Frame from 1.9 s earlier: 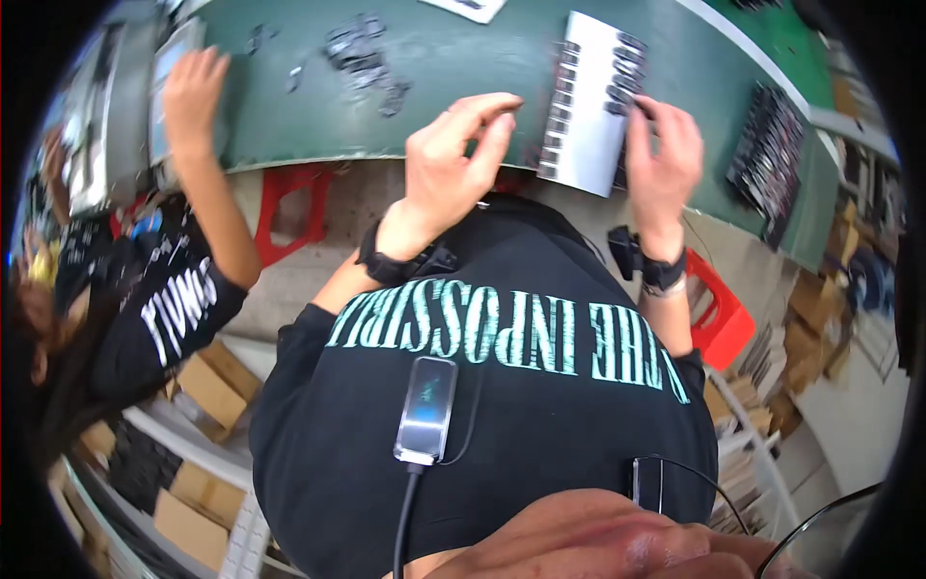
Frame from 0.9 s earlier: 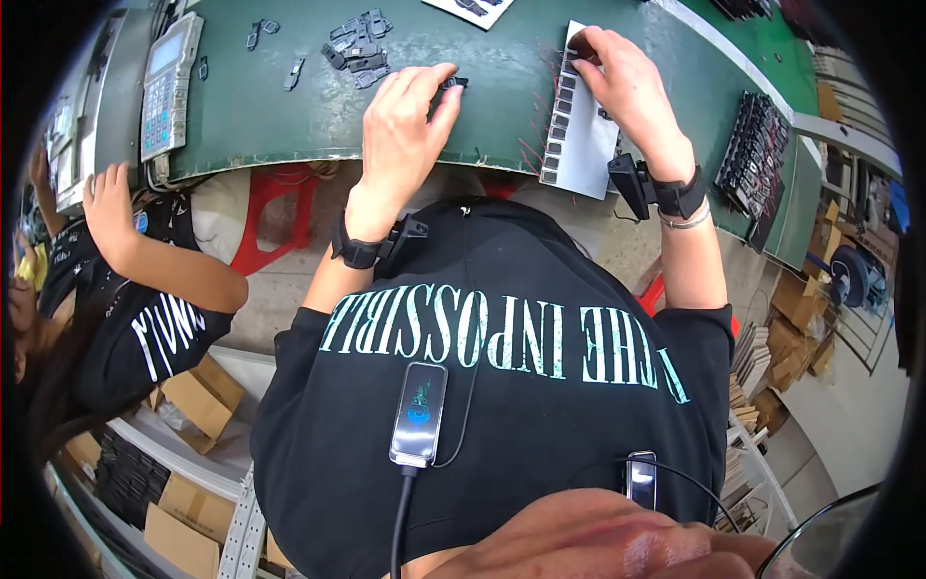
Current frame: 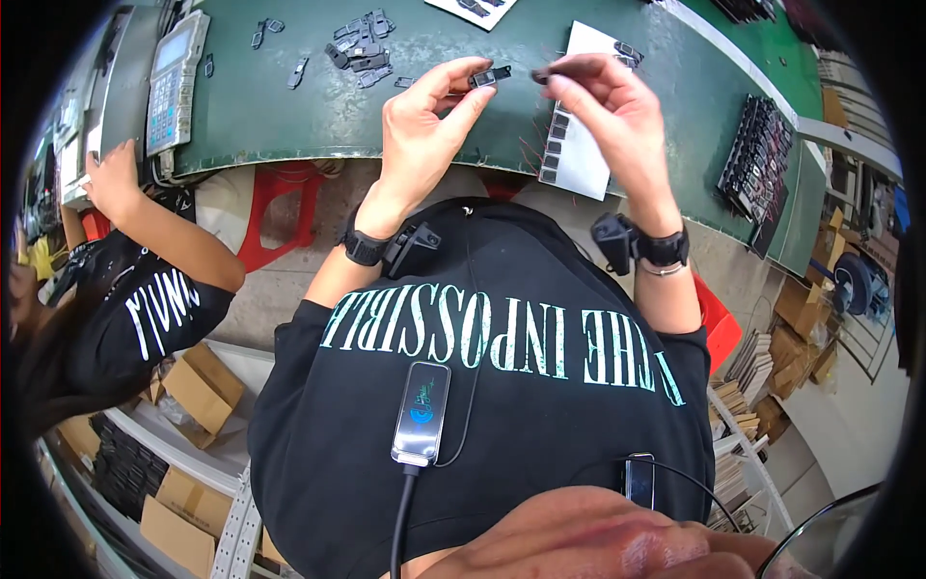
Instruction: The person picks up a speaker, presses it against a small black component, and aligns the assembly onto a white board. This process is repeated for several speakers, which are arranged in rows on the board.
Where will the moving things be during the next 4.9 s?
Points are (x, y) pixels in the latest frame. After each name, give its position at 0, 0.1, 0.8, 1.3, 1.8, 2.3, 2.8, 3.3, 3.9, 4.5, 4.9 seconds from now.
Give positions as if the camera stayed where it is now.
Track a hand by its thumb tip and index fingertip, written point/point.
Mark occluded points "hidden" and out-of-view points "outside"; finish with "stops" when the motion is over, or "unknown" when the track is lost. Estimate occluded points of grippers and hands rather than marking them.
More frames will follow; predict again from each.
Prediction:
flat black plastic housing: (491, 75) (500, 80) (518, 106) (524, 124) (586, 154) (624, 131) hidden hidden hidden hidden hidden
small rectangular wired speaker: (541, 77) (534, 83) (524, 106) (526, 123) (586, 155) (625, 132) hidden hidden hidden hidden hidden
flat black plastic housing: (407, 83) (407, 83) (407, 83) (407, 83) (407, 83) (407, 83) (429, 87) (450, 92) (512, 87) (525, 110) (544, 130)
small rectangular wired speaker: (575, 69) (575, 69) (575, 69) (575, 69) (575, 69) (575, 69) (575, 69) (585, 74) (535, 95) (521, 101) (533, 112)
left hand: (485, 93)/(483, 63) (493, 98)/(492, 67) (510, 120)/(516, 86) (522, 133)/(523, 104) (554, 163)/(560, 141) (524, 135)/(530, 120) (423, 99)/(427, 78) (447, 84)/(449, 67) (486, 81)/(488, 73) (502, 98)/(511, 87) (518, 110)/(524, 98)
right hand: (554, 82)/(547, 68) (541, 88)/(533, 76) (533, 109)/(530, 98) (534, 125)/(533, 111) (585, 164)/(589, 147) (621, 141)/(622, 128) (615, 103)/(610, 88) (591, 79)/(585, 65) (545, 100)/(543, 88) (534, 105)/(533, 96) (544, 114)/(542, 105)

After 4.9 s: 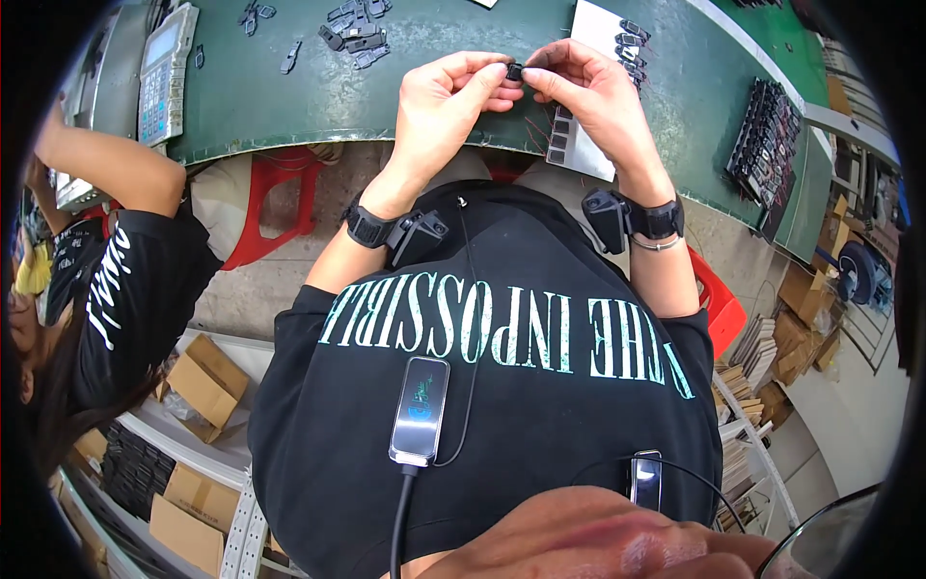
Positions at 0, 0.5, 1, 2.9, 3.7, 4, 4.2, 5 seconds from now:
flat black plastic housing: (514, 71) (514, 73) (572, 104) hidden hidden hidden hidden hidden
small rectangular wired speaker: (517, 71) (517, 73) (574, 105) hidden hidden hidden hidden hidden
flat black plastic housing: hidden hidden hidden (390, 47) (496, 57) (498, 57) (498, 55) (524, 71)
small rectangular wired speaker: (561, 46) (561, 46) (561, 46) (550, 66) (502, 59) (504, 60) (503, 57) (526, 74)
left hand: (500, 69)/(507, 59) (500, 70)/(509, 65) (526, 90)/(529, 65) (394, 65)/(383, 48) (486, 65)/(491, 48) (487, 64)/(493, 48) (486, 63)/(492, 46) (513, 79)/(513, 70)
right hand: (529, 73)/(527, 65) (530, 76)/(527, 65) (584, 115)/(588, 91) (561, 72)/(556, 51) (518, 62)/(516, 54) (517, 61)/(515, 56) (519, 60)/(518, 53) (534, 84)/(538, 61)

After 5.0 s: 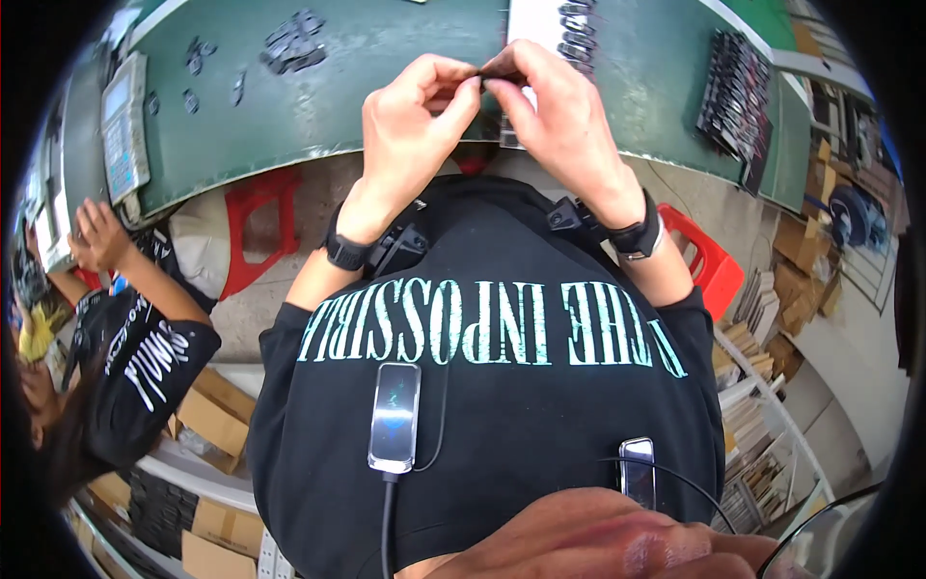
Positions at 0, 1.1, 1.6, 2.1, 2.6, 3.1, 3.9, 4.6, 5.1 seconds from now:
flat black plastic housing: (482, 75) hidden hidden hidden (595, 115) hidden hidden hidden hidden
flat black plastic housing: hidden hidden hidden (437, 77) (432, 83) (462, 100) (472, 80) (482, 62) (501, 64)
small rectangular wired speaker: (524, 52) (524, 52) (524, 52) (554, 49) (575, 56) (570, 77) (519, 122) (541, 85) (528, 76)
left hand: (472, 83)/(471, 73) (368, 67)/(364, 52) (326, 52)/(316, 37) (416, 88)/(425, 76) (426, 97)/(410, 80) (454, 92)/(447, 74) (482, 116)/(473, 106) (474, 81)/(470, 54) (486, 75)/(495, 48)
right hand: (494, 84)/(495, 61) (544, 53)/(538, 38) (554, 55)/(547, 38) (557, 49)/(551, 32) (580, 42)/(565, 22) (559, 61)/(539, 49) (537, 107)/(523, 90) (531, 73)/(528, 54) (522, 68)/(517, 56)

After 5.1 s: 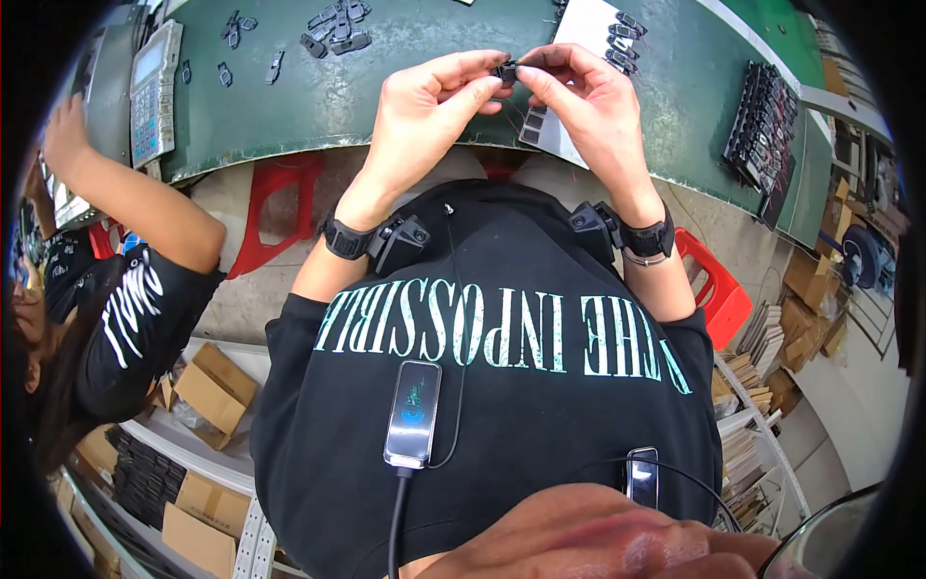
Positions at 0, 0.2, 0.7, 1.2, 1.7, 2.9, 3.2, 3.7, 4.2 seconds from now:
flat black plastic housing: (505, 71) (505, 73) (505, 82) (522, 105) (590, 146) hidden hidden hidden hidden
small rectangular wired speaker: (509, 72) (508, 73) (508, 82) (525, 105) (592, 147) hidden hidden hidden hidden
flat black plastic housing: hidden hidden hidden hidden hidden (363, 46) (370, 50) (417, 84) (455, 62)
small rectangular wired speaker: (554, 70) (554, 70) (554, 70) (554, 70) (554, 70) (548, 80) (571, 68) (570, 79) (519, 76)
left hand: (490, 80)/(501, 55) (489, 88)/(497, 59) (490, 91)/(501, 66) (508, 115)/(512, 102) (553, 174)/(566, 161) (359, 55)/(356, 42) (367, 61)/(369, 49) (396, 89)/(382, 77) (449, 83)/(438, 61)
right hand: (524, 75)/(522, 64) (519, 74)/(517, 66) (524, 81)/(517, 69) (532, 119)/(535, 94) (598, 155)/(603, 141) (564, 84)/(562, 68) (571, 79)/(564, 53) (583, 84)/(576, 67) (535, 79)/(530, 64)

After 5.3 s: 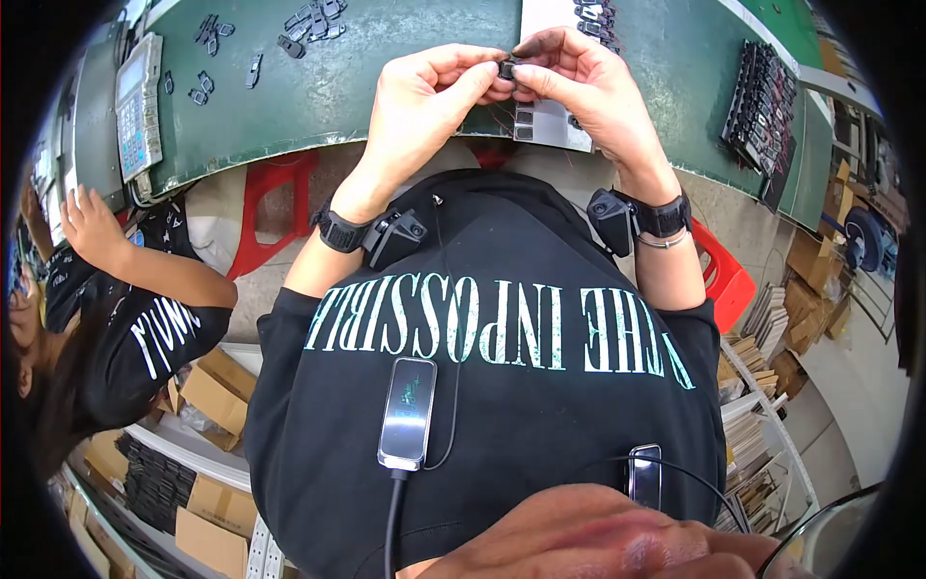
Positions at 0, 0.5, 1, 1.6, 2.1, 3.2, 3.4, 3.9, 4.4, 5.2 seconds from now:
flat black plastic housing: (505, 69) (533, 80) (587, 143) hidden hidden hidden (589, 138) stops
small rectangular wired speaker: (508, 69) (535, 80) (588, 143) hidden hidden hidden hidden hidden hidden hidden
flat black plastic housing: hidden hidden hidden hidden hidden (393, 37) (399, 35) (416, 29) (497, 60) (505, 75)
small rectangular wired speaker: (536, 75) (536, 75) (536, 75) (536, 75) (536, 75) (529, 75) (580, 56) (553, 48) (503, 61) (507, 76)
left hand: (488, 67)/(503, 56) (523, 91)/(526, 72) (499, 58)/(508, 41) (386, 46)/(385, 31) (342, 14)/(326, 5) (487, 77)/(492, 63) (447, 57)/(446, 41) (415, 48)/(405, 27) (483, 63)/(493, 47) (489, 78)/(501, 61)
right hand: (524, 70)/(516, 54) (546, 91)/(551, 61) (593, 150)/(595, 135) (555, 85)/(550, 70) (547, 86)/(536, 67) (543, 82)/(535, 63) (575, 68)/(577, 51) (567, 55)/(561, 39) (521, 64)/(521, 52) (516, 76)/(515, 58)

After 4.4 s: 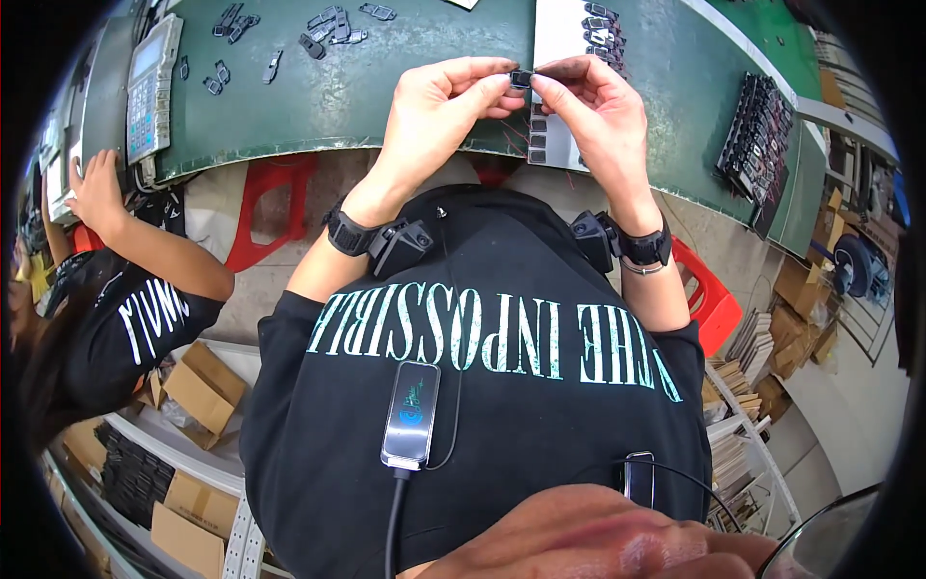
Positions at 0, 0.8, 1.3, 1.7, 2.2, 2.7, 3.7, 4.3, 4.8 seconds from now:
flat black plastic housing: (517, 78) (522, 94) (523, 103) (496, 33) outside outside outside outside hidden
small rectangular wired speaker: (522, 80) (526, 95) (527, 103) (494, 33) outside outside outside outside hidden
flat black plastic housing: (378, 12) (378, 12) (378, 12) (378, 12) (378, 12) (426, 22) (529, 59) (531, 67) (541, 76)
small rectangular wired speaker: (543, 113) (543, 113) (543, 113) (543, 113) (543, 113) (533, 100) (539, 65) (539, 70) (548, 78)
left hand: (503, 80)/(512, 65) (508, 95)/(519, 80) (507, 100)/(517, 89) (478, 37)/(485, 30) outside (387, 3)/outside (517, 61)/(527, 49) (513, 67)/(519, 61) (522, 78)/(528, 69)
right hand: (538, 84)/(538, 73) (533, 95)/(532, 78) (522, 110)/(526, 89) (559, 91)/(552, 68) (545, 118)/(531, 100) (554, 118)/(539, 99) (546, 78)/(547, 58) (542, 83)/(543, 69) (547, 83)/(549, 75)

